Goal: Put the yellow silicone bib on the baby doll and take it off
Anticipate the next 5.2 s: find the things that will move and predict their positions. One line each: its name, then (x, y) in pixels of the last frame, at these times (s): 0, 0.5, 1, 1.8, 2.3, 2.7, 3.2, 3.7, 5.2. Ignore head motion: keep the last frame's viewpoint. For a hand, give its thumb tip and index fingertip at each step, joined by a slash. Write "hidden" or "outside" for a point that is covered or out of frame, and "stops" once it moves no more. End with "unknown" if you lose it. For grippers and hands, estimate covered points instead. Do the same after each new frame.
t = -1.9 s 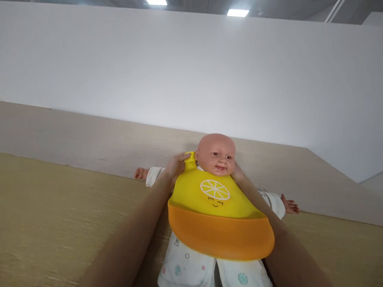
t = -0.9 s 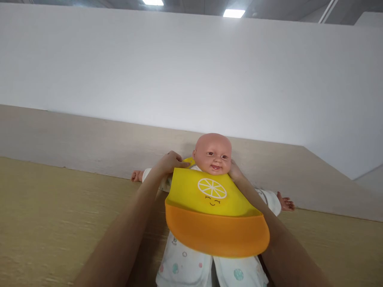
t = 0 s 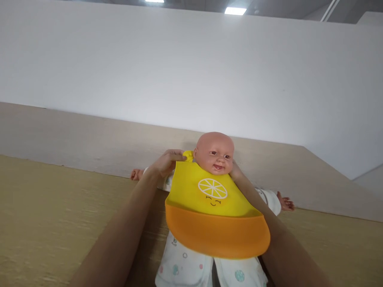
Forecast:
yellow silicone bib with orange pocket: (215, 209) (214, 208) (212, 206) (208, 202) (207, 201) (207, 199) stops
baby doll in white pajamas: (213, 213) (211, 213) (210, 213) (206, 214) (201, 218) stops
left hand: (188, 159)/(187, 159) (191, 157)/(192, 152) (192, 154)/(192, 153) (188, 162)/(192, 154) (186, 161)/(185, 151) (187, 161)/(189, 153) (170, 170)/(173, 162) (144, 191)/(156, 184) (146, 269)/(159, 256)
right hand: (219, 161)/(219, 162) (217, 158)/(216, 160) (220, 157)/(215, 154) (218, 162)/(212, 163) (218, 163)/(213, 165) (219, 162)/(214, 162) (242, 180)/(236, 174) (257, 203)/(248, 194) outside/(240, 251)

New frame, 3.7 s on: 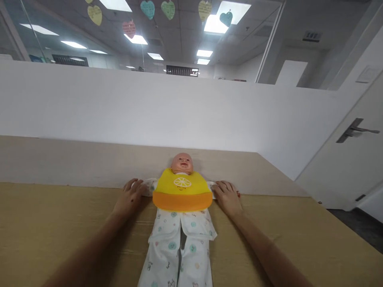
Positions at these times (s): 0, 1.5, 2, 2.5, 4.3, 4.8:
left hand: (140, 194)/(148, 189) (144, 243)/(152, 236) (145, 240)/(149, 243) (144, 244)/(156, 223) (135, 233)/(144, 216) (172, 162)/(174, 167)
right hand: (218, 193)/(213, 189) (212, 242)/(206, 224) (211, 239)/(205, 219) unknown

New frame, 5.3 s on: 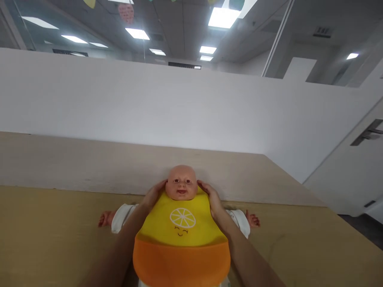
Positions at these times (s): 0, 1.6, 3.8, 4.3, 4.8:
yellow silicone bib with orange pocket: (182, 237) outside outside outside outside
baby doll in white pajamas: (181, 243) outside outside outside outside
left hand: (171, 183)/(177, 180) (173, 285)/(175, 250) outside outside outside

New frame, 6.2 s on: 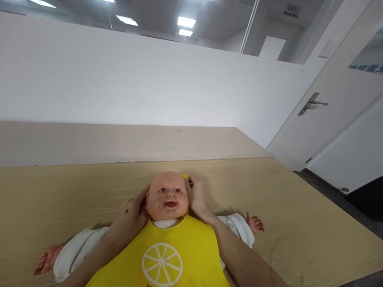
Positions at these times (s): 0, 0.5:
left hand: (145, 207)/(153, 188) (139, 196)/(136, 184)
right hand: (184, 177)/(183, 186) (194, 171)/(195, 175)

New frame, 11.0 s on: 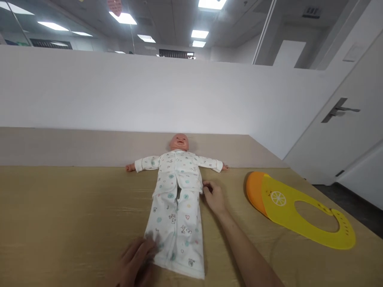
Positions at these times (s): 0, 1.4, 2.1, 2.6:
left hand: (145, 265)/(154, 245) (159, 267)/(166, 255) (148, 248)/(170, 229) (146, 232)/(156, 229)

